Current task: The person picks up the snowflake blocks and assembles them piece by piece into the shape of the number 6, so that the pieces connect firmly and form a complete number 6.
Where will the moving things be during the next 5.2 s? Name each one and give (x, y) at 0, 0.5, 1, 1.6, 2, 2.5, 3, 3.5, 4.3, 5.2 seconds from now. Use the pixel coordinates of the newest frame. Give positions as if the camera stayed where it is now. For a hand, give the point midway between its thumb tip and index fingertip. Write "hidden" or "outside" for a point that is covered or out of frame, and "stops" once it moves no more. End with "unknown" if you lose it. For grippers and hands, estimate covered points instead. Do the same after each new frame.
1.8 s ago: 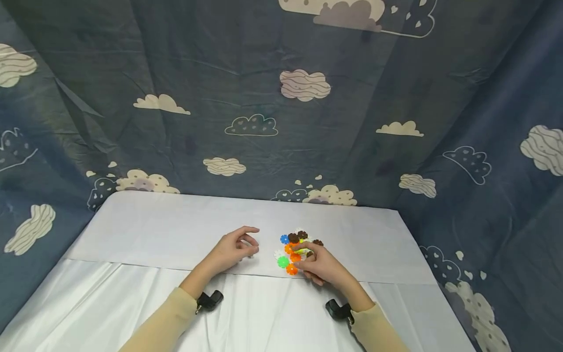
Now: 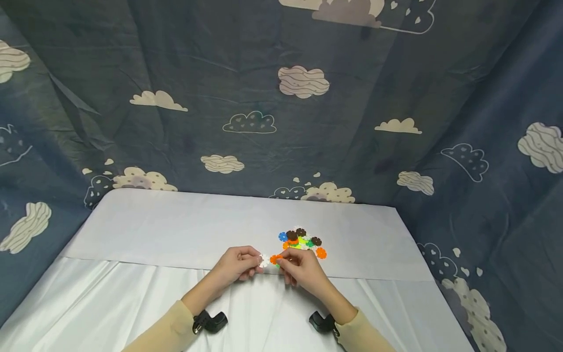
white snowflake block: (264, 260) (265, 263) (267, 267) (266, 265) (264, 265) (260, 265) (258, 266) (258, 272) (257, 276) (262, 278)
orange snowflake block: (275, 259) (274, 260) (273, 262) (272, 260) (268, 256) (268, 258) (266, 261) (268, 266) (267, 274) (265, 268)
light green snowflake block: hidden hidden hidden hidden (280, 261) (282, 257) (278, 255) (276, 257) (274, 265) (269, 257)
left hand: (271, 259) (272, 261) (275, 265) (279, 261) (276, 257) (274, 258) (272, 261) (276, 264) (278, 269) (277, 257)
right hand: (285, 261) (282, 263) (281, 262) (284, 258) (289, 260) (291, 262) (287, 259) (284, 261) (284, 269) (313, 240)

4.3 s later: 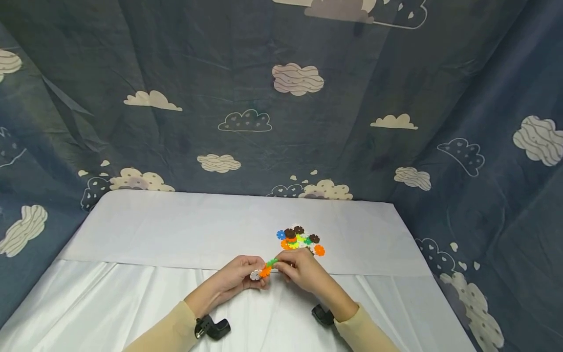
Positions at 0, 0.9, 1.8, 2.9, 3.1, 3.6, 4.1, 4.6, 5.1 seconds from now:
orange snowflake block: (265, 272) (263, 266) (258, 263) (260, 271) (260, 273) (261, 273) (259, 274) (259, 268) (256, 268)
light green snowflake block: (272, 263) (266, 256) (261, 253) (265, 262) (265, 263) (266, 264) (266, 267) (260, 258) (258, 257)
dark orange snowflake block: (319, 250) hidden (320, 254) (277, 257) (276, 258) (274, 259) (272, 262) (265, 252) (262, 249)
left hand: (276, 267) (275, 255) (269, 252) (271, 261) (272, 262) (273, 264) (273, 263) (267, 254) (273, 250)
right hand: (282, 267) (310, 237) (331, 253) (287, 256) (285, 258) (283, 259) (281, 261) (300, 239) (323, 232)

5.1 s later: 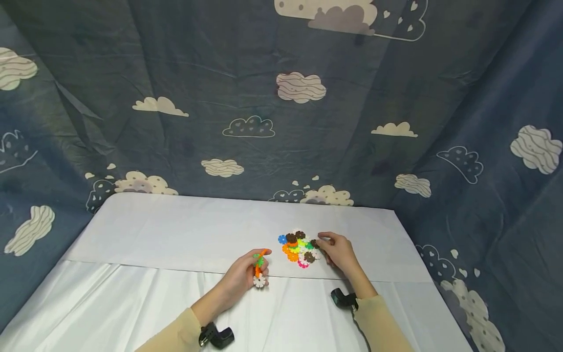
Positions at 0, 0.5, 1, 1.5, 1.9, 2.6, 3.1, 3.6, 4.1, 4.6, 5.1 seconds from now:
brown snowflake block: (315, 242) (318, 242) (300, 237) (283, 249) (276, 252) (271, 254) stops
white snowflake block: (316, 253) (316, 253) (316, 253) (316, 253) (316, 253) (316, 253) (316, 253) (316, 253) (318, 253) (298, 248) (283, 251)
right hand: (324, 237) (326, 242) (311, 242) (293, 250) (287, 253) (280, 257) (296, 242) (324, 244) (326, 254) (307, 250) (293, 251)

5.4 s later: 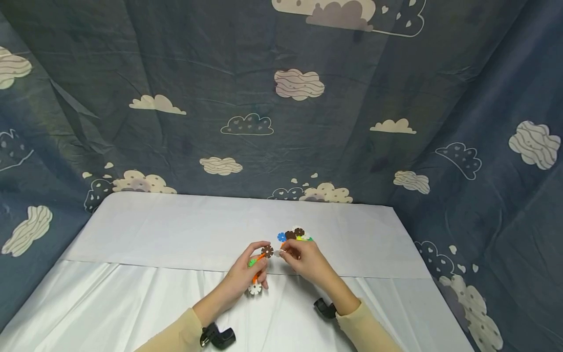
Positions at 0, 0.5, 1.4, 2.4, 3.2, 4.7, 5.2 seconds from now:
brown snowflake block: (267, 251) (267, 251) (263, 250) (253, 249) (255, 247) (255, 250) hidden
white snowflake block: (278, 251) (276, 251) (272, 250) (263, 246) (265, 251) (265, 251) (261, 245)
brown snowflake block: hidden hidden hidden (312, 251) (286, 247) (273, 252) (268, 243)
left hand: (277, 250) (277, 250) (274, 248) (265, 244) (272, 247) (273, 249) (267, 243)
right hand: (288, 252) (287, 252) (284, 246) (319, 254) (295, 248) (281, 255) (278, 254)

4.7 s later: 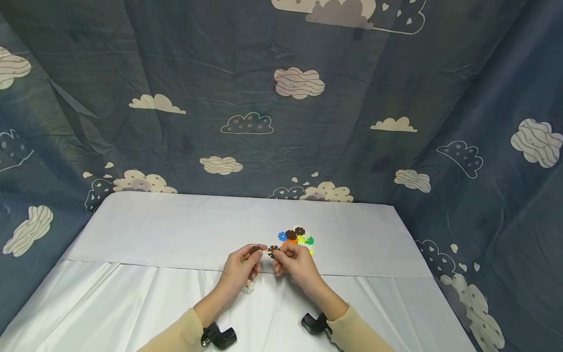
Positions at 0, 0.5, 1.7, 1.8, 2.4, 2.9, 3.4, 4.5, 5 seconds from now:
white snowflake block: (248, 287) (250, 285) (276, 271) (279, 271) (279, 278) (279, 277) (280, 277) (281, 294) (282, 299)
orange snowflake block: hidden (248, 277) (267, 270) (270, 272) (270, 277) (270, 276) (271, 275) (274, 288) (274, 293)
light green snowflake block: hidden (248, 267) (258, 268) (261, 273) (260, 275) (261, 274) (261, 274) (265, 285) (266, 288)
dark orange snowflake block: hidden hidden (253, 261) (254, 266) (255, 267) (255, 265) (255, 266) (260, 275) (261, 278)
brown snowflake block: (255, 249) hidden (251, 254) (250, 258) hidden hidden (251, 261) (256, 267) (258, 270)
white snowflake block: (266, 250) (261, 245) (252, 244) (250, 245) (249, 247) (250, 246) (250, 247) (259, 254) hidden
brown snowflake block: (274, 251) (269, 243) (254, 236) (251, 239) (251, 241) (252, 241) (253, 241) (261, 247) (264, 251)
dark green snowflake block: (310, 240) (310, 240) (310, 240) (310, 240) (310, 240) (310, 240) (310, 240) (285, 236) (275, 244)
left hand: (274, 249) (268, 242) (259, 237) (261, 237) (263, 238) (264, 240) (262, 239) (268, 245) (272, 247)
right hand: (282, 255) (278, 254) (284, 267) (286, 265) (295, 261) (322, 235) (319, 240) (293, 239) (284, 245)

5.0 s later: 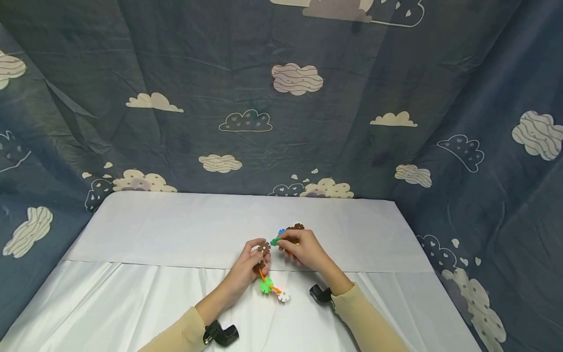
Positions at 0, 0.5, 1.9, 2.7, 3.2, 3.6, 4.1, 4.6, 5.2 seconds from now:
white snowflake block: (283, 296) (283, 300) (288, 287) (284, 287) (283, 286) (283, 286) (284, 285) (285, 284) (284, 291)
dark green snowflake block: (275, 242) (272, 246) (266, 246) stops
white snowflake block: hidden hidden (305, 231) (300, 231) (279, 239) (274, 240) (273, 241) (269, 245) (267, 240)
right hand: (284, 243) (280, 245) (313, 232) (308, 234) (288, 243) (285, 244) (285, 244) (281, 246) (298, 225)

